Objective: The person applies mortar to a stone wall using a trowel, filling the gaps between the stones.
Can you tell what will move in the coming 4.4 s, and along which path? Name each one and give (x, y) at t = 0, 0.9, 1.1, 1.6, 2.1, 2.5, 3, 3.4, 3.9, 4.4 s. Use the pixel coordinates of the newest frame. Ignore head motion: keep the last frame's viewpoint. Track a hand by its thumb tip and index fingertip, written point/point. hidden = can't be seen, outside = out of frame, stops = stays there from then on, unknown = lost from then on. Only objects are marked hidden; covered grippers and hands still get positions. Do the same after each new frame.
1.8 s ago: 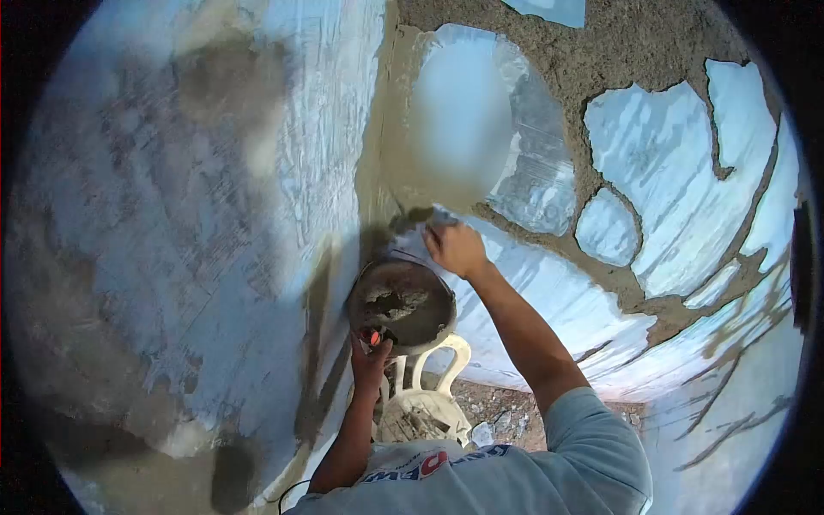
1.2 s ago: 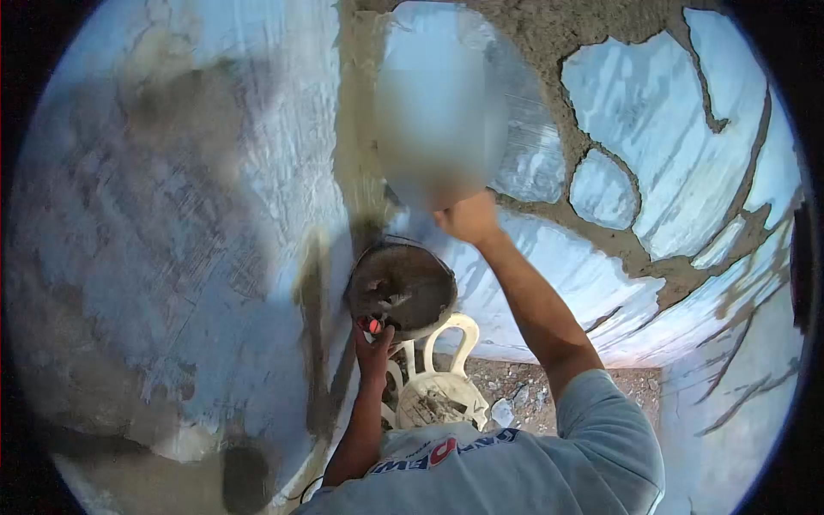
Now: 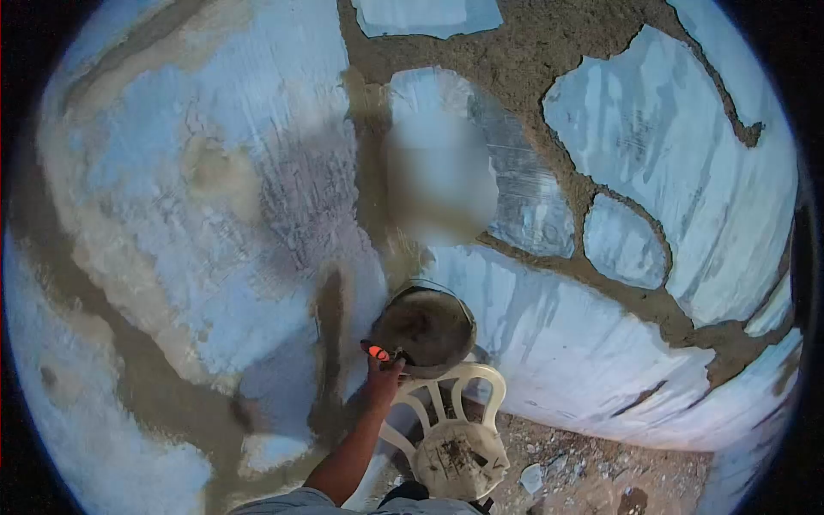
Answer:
pointed trowel with wooden handle: hidden (506, 421) (480, 354) (427, 319) (422, 317) (425, 307) (370, 105) (372, 104) (368, 119) (367, 112)
left hand: (402, 359)/(384, 351) (404, 355)/(386, 338) (413, 365)/(390, 338) (416, 370)/(377, 334) (417, 372)/(381, 337) stops
right hand: (518, 514)/(529, 505) (513, 438)/(515, 437) (489, 374)/(491, 363) (440, 317)/(444, 311) (435, 318)/(432, 311) (444, 327)/(447, 311) (378, 132)/(380, 144) (379, 125)/(375, 135) (374, 142)/(375, 150) (366, 134)/(366, 146)

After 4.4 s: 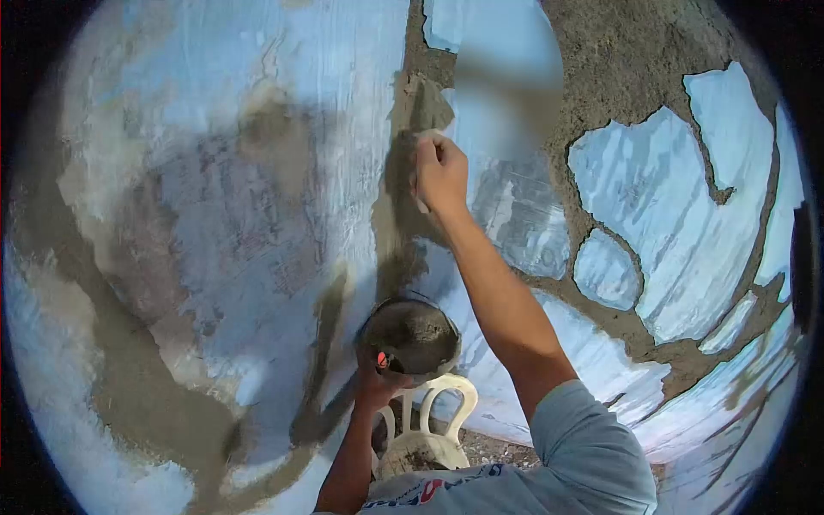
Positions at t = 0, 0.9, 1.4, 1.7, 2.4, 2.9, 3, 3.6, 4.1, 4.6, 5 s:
pointed trowel with wooden handle: (429, 118) (426, 117) (429, 121) (432, 103) (426, 135) (429, 117) (429, 113) (423, 184) (428, 321) (416, 328) (402, 330)
right hand: (424, 139)/(417, 150) (421, 137)/(414, 144) (433, 140)/(421, 152) (445, 116)/(437, 129) (434, 150)/(435, 156) (440, 136)/(437, 150) (436, 127)/(435, 142) (432, 204)/(434, 206) (445, 318)/(448, 316) (426, 315)/(429, 315) (419, 323)/(420, 319)

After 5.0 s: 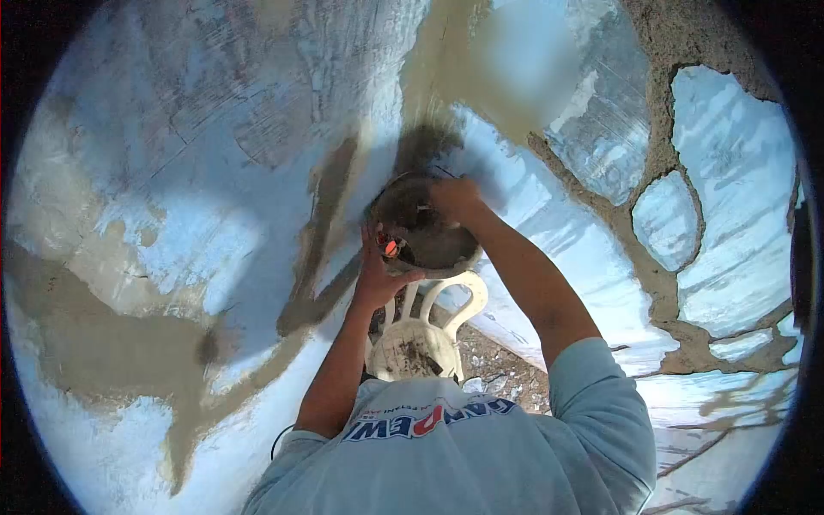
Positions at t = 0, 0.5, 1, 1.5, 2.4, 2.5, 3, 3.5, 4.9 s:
pointed trowel with wooden handle: (420, 212) (420, 202) (434, 210) (419, 204) outside outside outside outside outside
right hand: (441, 207)/(442, 203) (451, 221)/(436, 209) (457, 214)/(459, 208) (449, 213)/(441, 207) (510, 23)/(491, 23) outside outside/(489, 1) outside/(494, 11) (530, 6)/(510, 22)

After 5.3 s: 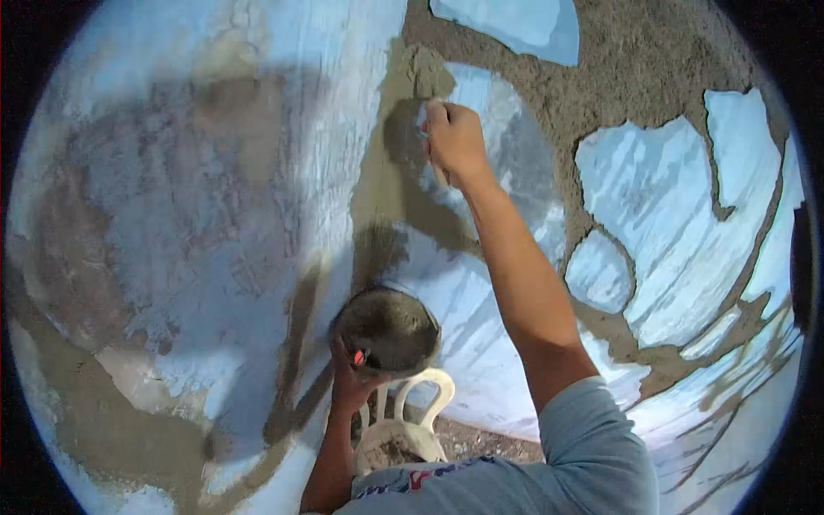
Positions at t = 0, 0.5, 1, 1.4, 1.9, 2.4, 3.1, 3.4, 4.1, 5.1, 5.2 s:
pointed trowel with wooden handle: (434, 90) (438, 99) (440, 118) (440, 91) (417, 112) (431, 92) (445, 83) (425, 92) (413, 171) (437, 115) (435, 95)
right hand: (432, 102)/(422, 126) (440, 120)/(431, 135) (440, 135)/(433, 156) (452, 109)/(436, 127) (424, 132)/(422, 157) (434, 108)/(438, 131) (453, 96)/(444, 120) (430, 109)/(427, 128) (419, 189)/(429, 195) (447, 131)/(448, 157) (443, 112)/(449, 131)

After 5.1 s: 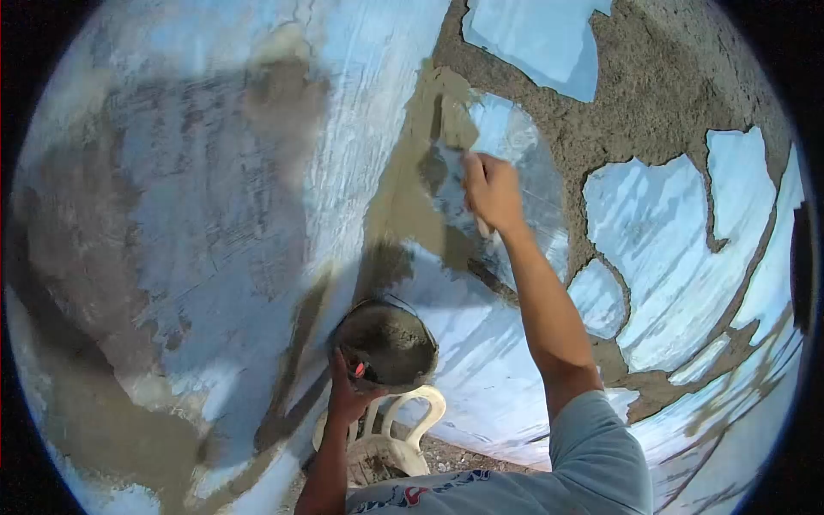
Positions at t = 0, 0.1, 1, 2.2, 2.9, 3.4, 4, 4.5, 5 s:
pointed trowel with wooden handle: (461, 139) (461, 119) (460, 112) (436, 164) (452, 154) (431, 117) (415, 162) (402, 229) (458, 105)
right hand: (469, 155)/(467, 180) (467, 136)/(469, 155) (466, 123)/(467, 144) (446, 180)/(452, 190) (461, 173)/(453, 195) (435, 131)/(424, 147) (417, 172)/(403, 190) (409, 241)/(404, 255) (462, 119)/(467, 137)

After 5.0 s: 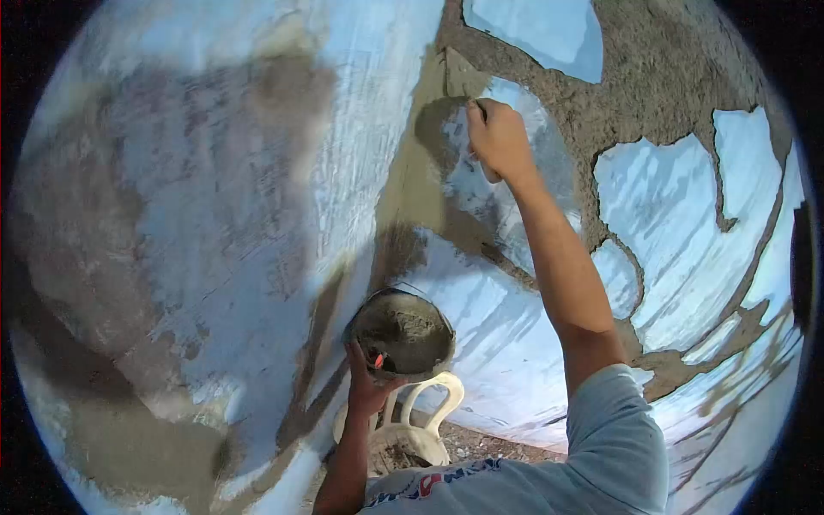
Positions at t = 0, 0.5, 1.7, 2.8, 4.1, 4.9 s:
pointed trowel with wooden handle: (465, 90) (440, 136) hidden (461, 381) (388, 306) (421, 353)
left hand: (404, 381)/(352, 342) (405, 380)/(352, 341) (411, 380)/(361, 352) (381, 371)/(373, 360) (385, 371)/(348, 344) (383, 369)/(350, 342)
right hand: (470, 104)/(476, 122) (446, 158)/(453, 166) (503, 450)/(505, 450) (464, 406)/(469, 397) (404, 309)/(406, 300) (442, 374)/(440, 365)

